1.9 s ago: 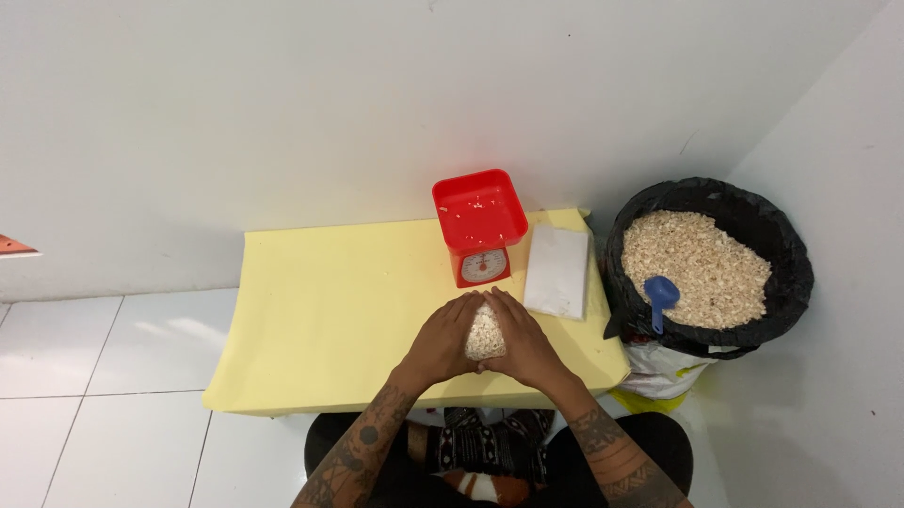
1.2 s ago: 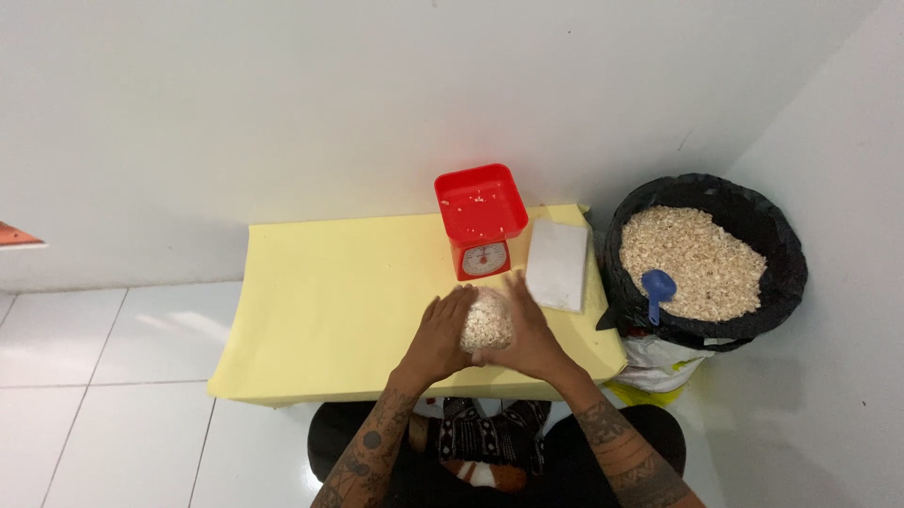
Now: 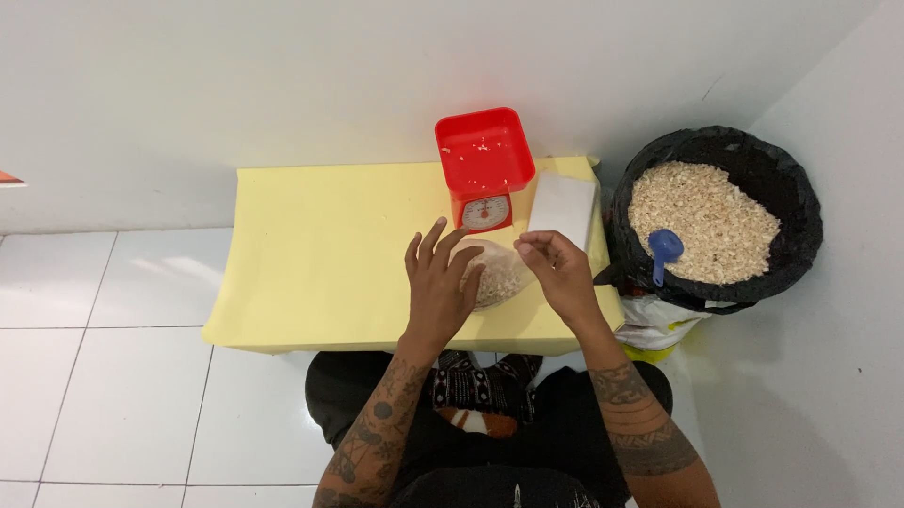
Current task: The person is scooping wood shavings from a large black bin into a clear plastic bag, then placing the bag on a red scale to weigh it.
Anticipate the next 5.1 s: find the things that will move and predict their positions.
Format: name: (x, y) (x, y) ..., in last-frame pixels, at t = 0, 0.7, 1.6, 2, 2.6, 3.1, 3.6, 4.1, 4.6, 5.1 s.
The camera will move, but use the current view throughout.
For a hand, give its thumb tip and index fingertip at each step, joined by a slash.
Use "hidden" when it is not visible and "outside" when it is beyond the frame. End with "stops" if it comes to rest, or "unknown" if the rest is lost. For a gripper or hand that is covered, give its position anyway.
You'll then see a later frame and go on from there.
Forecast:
clear plastic bag of wood shavings: (493, 274) (477, 277) (476, 290) (478, 287) (478, 112) (486, 136) (486, 139) (486, 139) (486, 139) (483, 129)
left hand: (482, 267)/(481, 249) (470, 315)/(404, 266) (500, 336)/(436, 262) (439, 305)/(434, 281) (434, 127)/(436, 112) (453, 145)/(433, 139) (473, 296)/(468, 287) (492, 341)/(491, 329) (477, 281)/(469, 270) (453, 175)/(445, 161)
right hand: (519, 250)/(519, 236) (520, 230)/(526, 212) (524, 309)/(520, 273) (513, 312)/(514, 290) (523, 142)/(512, 128) (515, 168)/(524, 153) (539, 289)/(527, 278) (513, 335)/(501, 324) (521, 276)/(518, 263) (459, 187)/(513, 138)

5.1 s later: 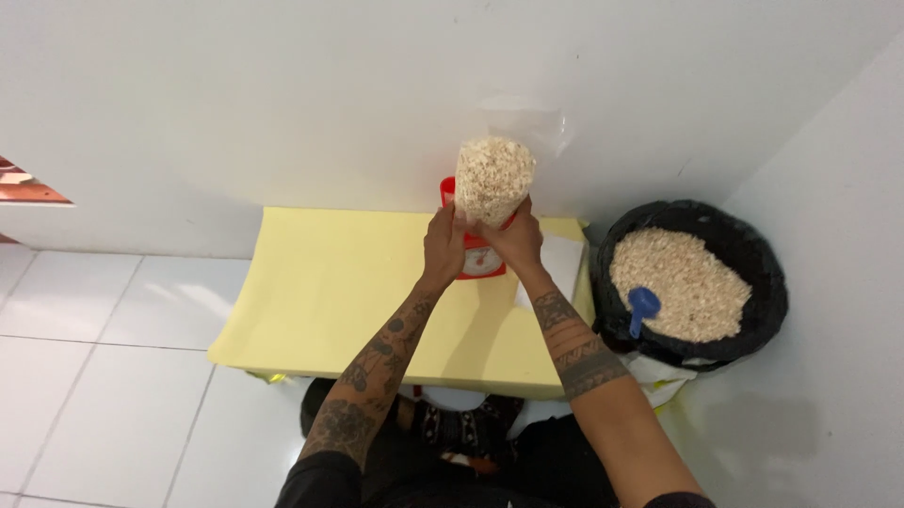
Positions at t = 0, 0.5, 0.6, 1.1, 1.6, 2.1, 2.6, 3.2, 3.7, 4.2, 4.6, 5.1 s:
clear plastic bag of wood shavings: (493, 178) (496, 181) (500, 177) (508, 166) (533, 168) (502, 296) (493, 312) (496, 314) (494, 307) (492, 307) (492, 303) (482, 299)
left hand: (462, 213)/(457, 202) (472, 227)/(456, 202) (473, 225)/(457, 198) (476, 217)/(461, 185) (459, 209)/(432, 180) (509, 344)/(477, 273) (501, 353)/(469, 289) (471, 296)/(473, 285) (471, 284)/(469, 271) (470, 271)/(467, 264) (428, 266)/(438, 243) (457, 310)/(446, 295)
right hand: (466, 225)/(518, 190) (481, 218)/(517, 189) (484, 214)/(517, 185) (490, 205)/(524, 178) (527, 219)/(550, 182) (515, 340)/(524, 299) (530, 317)/(537, 284) (552, 287)/(546, 280) (546, 282)/(541, 271) (543, 268)/(544, 265) (571, 292)/(556, 277) (507, 323)/(510, 310)

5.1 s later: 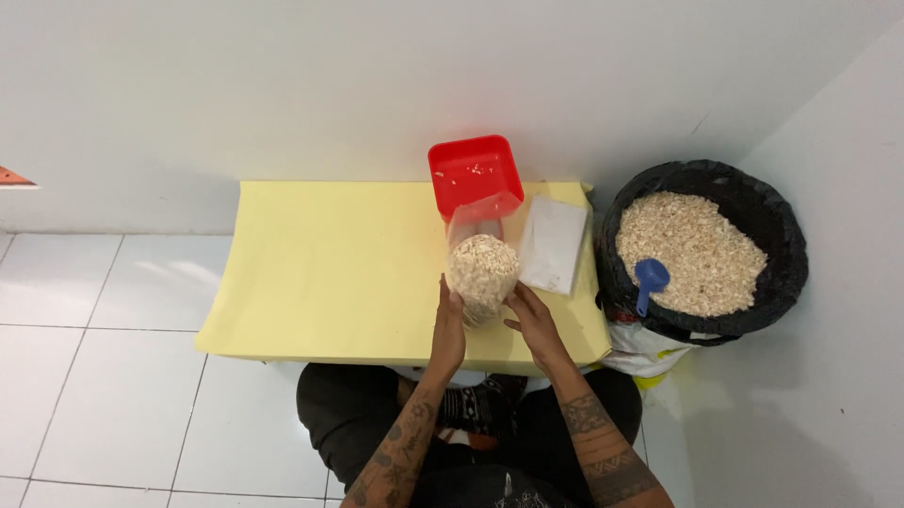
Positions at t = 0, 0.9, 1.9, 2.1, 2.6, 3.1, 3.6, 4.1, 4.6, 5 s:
blue plastic scoop: (650, 278) (650, 278) (686, 276) (678, 279) (636, 269) (626, 274) (668, 282) (669, 272) (564, 217) (498, 243)
left hand: (455, 289)/(443, 271) (550, 324)/(548, 312) (605, 289)/(588, 260) (602, 299)/(585, 269) (596, 310)/(583, 283) (595, 313)/(581, 285) (606, 306)/(591, 279) (602, 337)/(602, 311) (491, 294)/(484, 261) (486, 294)/(495, 286)
right hand: (510, 296)/(513, 280) (619, 317)/(637, 318) (703, 306)/(699, 297) (696, 302)/(694, 290) (629, 298)/(633, 281) (637, 298)/(632, 287) (685, 319)/(677, 297) (682, 308)/(677, 292) (598, 265)/(590, 238) (534, 283)/(521, 253)

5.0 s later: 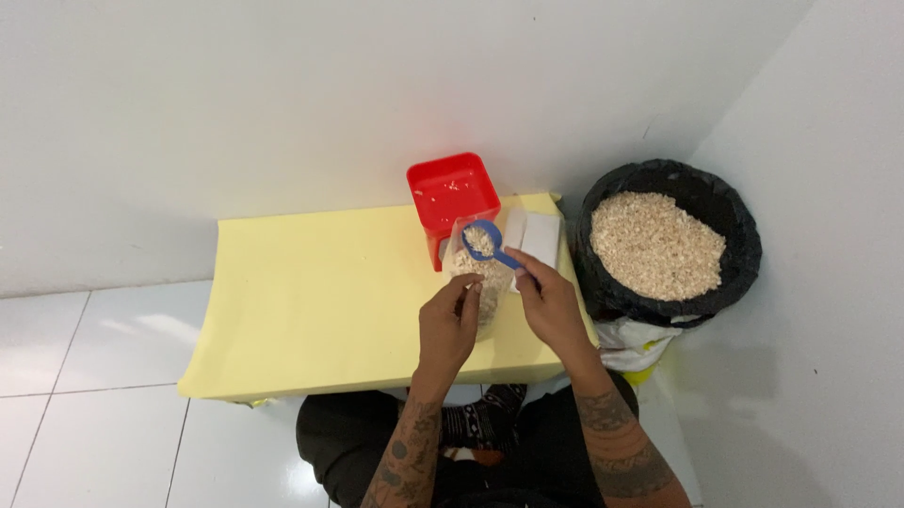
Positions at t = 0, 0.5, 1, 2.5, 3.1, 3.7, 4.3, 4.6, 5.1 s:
blue plastic scoop: (484, 241) (490, 240) (562, 226) (654, 258) (611, 241) (628, 261) (631, 271) (637, 251) (591, 216)
left hand: (477, 289)/(484, 281) (473, 280)/(479, 272) (511, 319)/(483, 303) (580, 301)/(562, 285) (577, 306)/(561, 287) (580, 310)/(562, 290) (591, 303)/(576, 278) (581, 314)/(562, 285) (528, 304)/(505, 261)
right hand: (519, 277)/(505, 251) (522, 280)/(510, 257) (586, 269)/(576, 262) (654, 296)/(651, 291) (615, 271)/(611, 264) (642, 292)/(636, 277) (637, 310)/(642, 292) (648, 283)/(653, 264) (620, 254)/(619, 235)

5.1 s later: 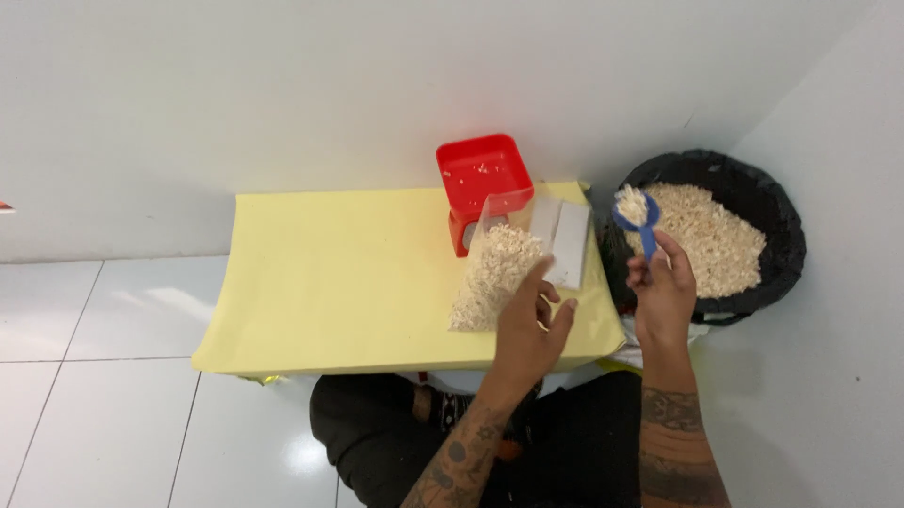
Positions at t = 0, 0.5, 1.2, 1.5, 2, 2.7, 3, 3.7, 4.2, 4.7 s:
clear plastic bag of wood shavings: (497, 270) (497, 260) (502, 264) (505, 261) (507, 271) (507, 271) (507, 271) (511, 293) stops
blue plastic scoop: (637, 212) (553, 209) (532, 231) (560, 231) (683, 261) stops
left hand: (571, 305)/(546, 259) (521, 278)/(525, 263) (516, 285)/(521, 267) (530, 289)/(519, 266) (576, 324)/(558, 290) (498, 335)/(484, 322) (502, 278)/(459, 243) (468, 277)/(461, 274) (461, 285)/(462, 282) (464, 265)/(470, 268)
right hand: (662, 253)/(661, 232) (584, 256)/(582, 231) (557, 273)/(539, 251) (594, 275)/(580, 252) (669, 298)/(673, 277) (627, 323)/(650, 301) (553, 250)/(557, 222) (556, 258)/(553, 242) (560, 265)/(548, 270) (561, 244)/(548, 261)

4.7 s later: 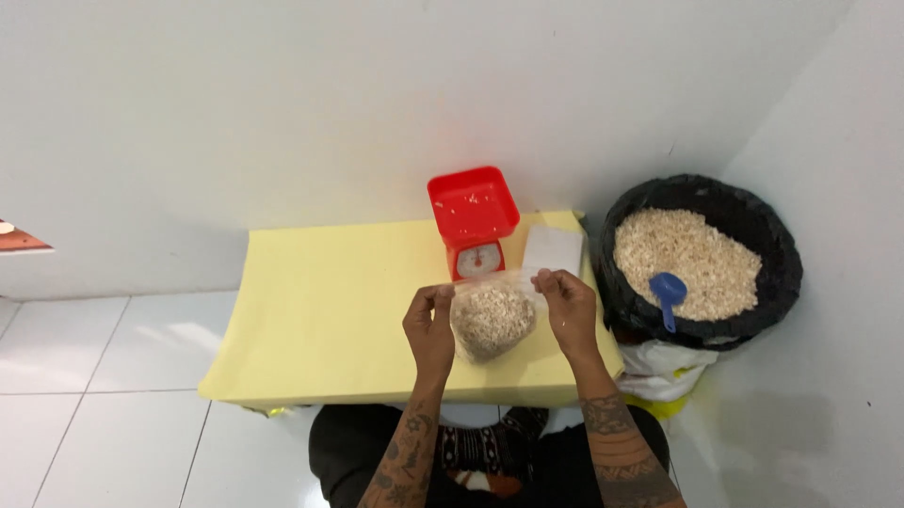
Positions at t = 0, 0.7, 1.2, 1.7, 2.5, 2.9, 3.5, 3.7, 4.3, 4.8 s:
clear plastic bag of wood shavings: (493, 317) (503, 310) (501, 317) (492, 324) (489, 315) (491, 314) (493, 309) (491, 309) (489, 306) (488, 299)
left hand: (449, 288)/(455, 291) (510, 337)/(522, 336) (457, 295)/(456, 296) (436, 291)/(446, 303) (501, 338)/(495, 284) (507, 340)/(494, 287) (490, 305)/(494, 283) (489, 306)/(480, 282) stops
right hand: (545, 270)/(534, 287) (550, 275)/(537, 290) (554, 278)/(534, 290) (543, 274)/(535, 303) (501, 290)/(498, 263) (507, 293)/(502, 277) (506, 288)/(501, 274) (507, 288)/(502, 276) (511, 290)/(500, 281) (511, 294)/(504, 284)

